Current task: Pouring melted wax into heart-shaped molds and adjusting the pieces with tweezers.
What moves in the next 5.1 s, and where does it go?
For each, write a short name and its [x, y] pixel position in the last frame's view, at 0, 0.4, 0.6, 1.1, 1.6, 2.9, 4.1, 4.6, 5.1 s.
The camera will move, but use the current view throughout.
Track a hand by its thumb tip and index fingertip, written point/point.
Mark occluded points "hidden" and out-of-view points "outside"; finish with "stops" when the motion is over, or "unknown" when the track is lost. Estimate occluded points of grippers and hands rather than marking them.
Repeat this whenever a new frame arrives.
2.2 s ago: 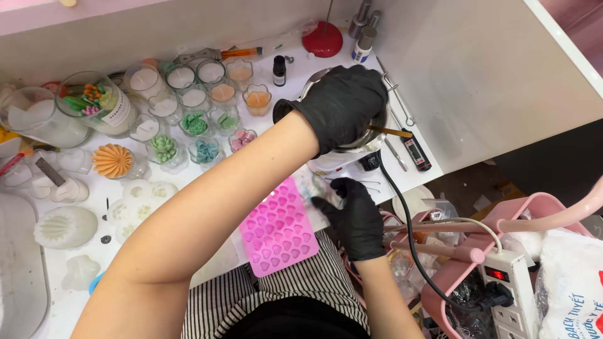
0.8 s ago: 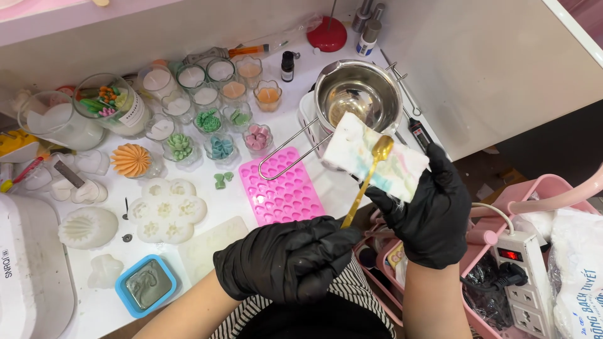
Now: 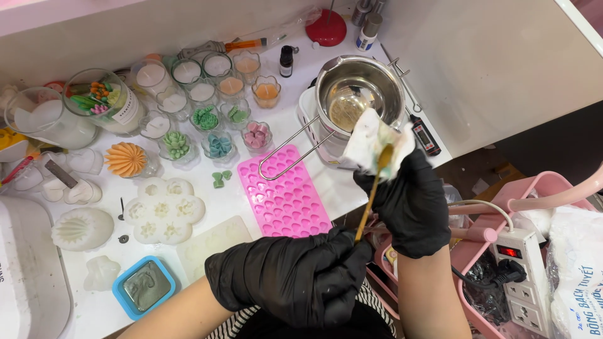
gold long-handled spoon: [373, 193] [295, 146] [279, 110] [293, 91] [290, 106] [295, 105] [293, 108] [291, 107] [322, 96]
stained white tissue: [377, 146] [378, 126] [383, 119] [388, 85] [337, 73] hidden [377, 124] [390, 149] [335, 189]
steel melting pot with wire handle: [359, 97] [359, 97] [359, 97] [359, 97] [353, 98] [353, 94] [354, 91] [352, 90] [343, 98]
left hand: [346, 294]/[361, 258] [290, 237]/[300, 211] [291, 181]/[294, 161] [317, 150]/[292, 114] [313, 143]/[297, 122] [314, 142]/[296, 120] [312, 142]/[297, 122] [318, 144]/[298, 125] [331, 124]/[311, 124]
right hand: [409, 147]/[385, 130] [383, 151]/[376, 98] [410, 116]/[382, 90] [383, 69]/[378, 58] [354, 71]/[347, 64] [330, 106]/[332, 113] [393, 139]/[373, 127] [400, 161]/[390, 150] [372, 185]/[350, 166]

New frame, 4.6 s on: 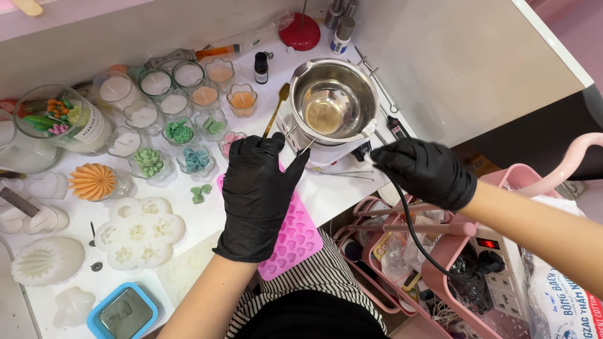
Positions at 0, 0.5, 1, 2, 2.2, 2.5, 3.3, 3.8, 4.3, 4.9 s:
gold long-handled spoon: [271, 120] [303, 110] [322, 119] [302, 133] stops
stained white tissue: [375, 158] [319, 202] stops
green wax succulent: [148, 161] [148, 161] [148, 161] [148, 161] [148, 161] [142, 171] [127, 265] [333, 129] [309, 135] [309, 135]
steel melting pot with wire handle: [334, 101] [327, 111] stops
left hand: [302, 158]/[280, 139] [315, 140]/[294, 140] [306, 125]/[290, 93] [139, 236]/[140, 224] [141, 232]/[133, 227] [148, 228]/[136, 225] [154, 236]/[142, 218] [163, 226]/[160, 218] [169, 225]/[169, 216] [182, 225]/[182, 213]
right hand: [386, 169]/[375, 159] [359, 194]/[336, 176] [332, 210]/[311, 192] [200, 222]/[177, 211] [188, 217]/[168, 210] [150, 178]/[129, 152] [154, 273]/[107, 247] [346, 130]/[344, 105] [375, 101]/[375, 91] [312, 129]/[300, 117]

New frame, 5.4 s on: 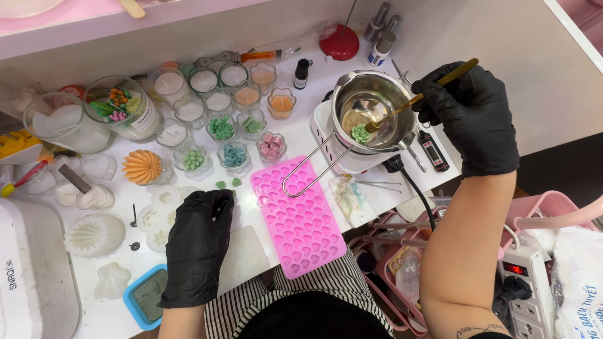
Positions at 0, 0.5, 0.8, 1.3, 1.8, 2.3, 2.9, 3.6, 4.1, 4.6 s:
gold long-handled spoon: [416, 98] [406, 100] [398, 105] [399, 103] [397, 108] [400, 101] [396, 101] [401, 113] stops
blue square mold: [149, 296] [149, 296] [149, 296] [149, 296] [149, 296] [149, 296] [149, 296] [149, 296] [149, 296] [154, 309]
left hand: [228, 205]/[226, 195] [227, 207]/[225, 199] [226, 205]/[224, 196] [224, 205]/[222, 196] [218, 207]/[217, 197] [218, 207]/[216, 198] [219, 208]/[217, 198] [68, 321]/[59, 308] outside/[133, 319] [148, 324]/[155, 306]
right hand: [427, 91]/[427, 81] [416, 93]/[413, 88] [405, 100]/[401, 93] [408, 98]/[409, 85] [403, 102]/[401, 91] [399, 93]/[402, 83] [399, 95]/[399, 86] [416, 160]/[413, 156] [210, 295]/[174, 255] [205, 295]/[157, 253]

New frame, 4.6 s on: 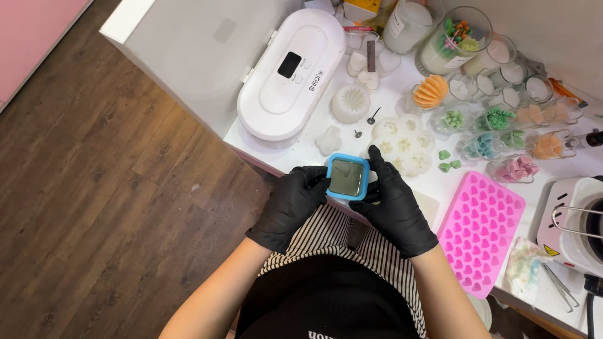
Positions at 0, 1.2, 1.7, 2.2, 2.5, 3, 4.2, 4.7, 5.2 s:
blue square mold: [347, 177] [298, 62] [294, 56] [302, 33] [302, 33] [302, 33] hidden hidden hidden
left hand: [329, 180]/[330, 174] [274, 75]/[280, 59] [272, 71]/[272, 55] [307, 136]/[307, 111] [354, 188]/[356, 163] [391, 219]/[400, 197] [411, 201]/[410, 198] [594, 248]/outside [566, 253]/[567, 222]
right hand: [355, 204]/[372, 148] [316, 99]/[334, 16] [312, 91]/[329, 20] [382, 199]/[385, 161] [424, 271]/[425, 256] [420, 291]/[420, 284] outside outside outside

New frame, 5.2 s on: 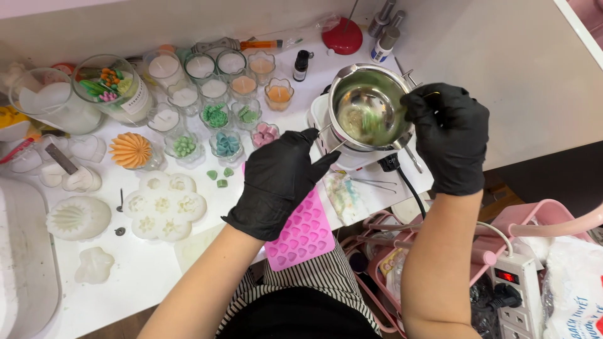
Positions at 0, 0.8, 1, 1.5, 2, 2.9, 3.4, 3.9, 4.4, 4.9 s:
gold long-handled spoon: [403, 107] [398, 106] [388, 105] [420, 106] [437, 120] [439, 112] [442, 123] [424, 126] [415, 126] [415, 128]
left hand: [332, 159]/[316, 134] [334, 159]/[319, 132] [334, 159]/[319, 131] [335, 163]/[319, 133] [344, 167]/[327, 135] [344, 164]/[326, 131] [341, 159]/[325, 130] [245, 182]/[259, 177] [250, 189]/[258, 186] [328, 188]/[328, 139]
right hand: [411, 100]/[411, 96] [403, 105]/[398, 97] [395, 110]/[390, 102] [433, 110]/[429, 103] [457, 115]/[451, 116] [465, 108]/[452, 108] [449, 127]/[453, 124] [433, 130]/[443, 131] [426, 129]/[432, 134] [423, 132]/[432, 131]

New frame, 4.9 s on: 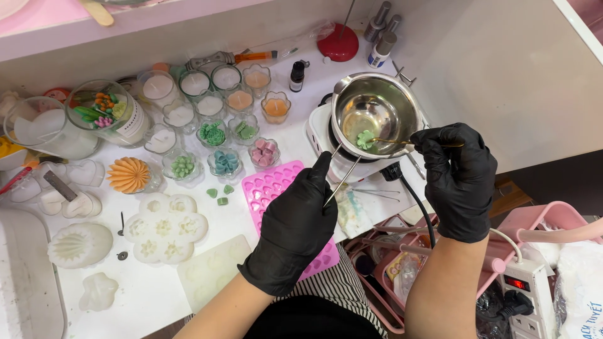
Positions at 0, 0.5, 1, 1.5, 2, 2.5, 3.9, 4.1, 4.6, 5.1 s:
gold long-handled spoon: [413, 143] [417, 134] [413, 131] [411, 130] [416, 131] [413, 134] [410, 127] [403, 121] [411, 134] [409, 143]
left hand: [328, 203]/[326, 153] [299, 196]/[282, 158] [256, 199]/[258, 188] stops
right hand: [424, 141]/[433, 140] [428, 132]/[431, 129] [418, 132]/[420, 127] [422, 126]/[427, 124] [426, 126]/[431, 130] [425, 129]/[431, 130] [424, 122]/[425, 123] [413, 120]/[413, 116] [421, 129]/[419, 125] [432, 137]/[427, 137]

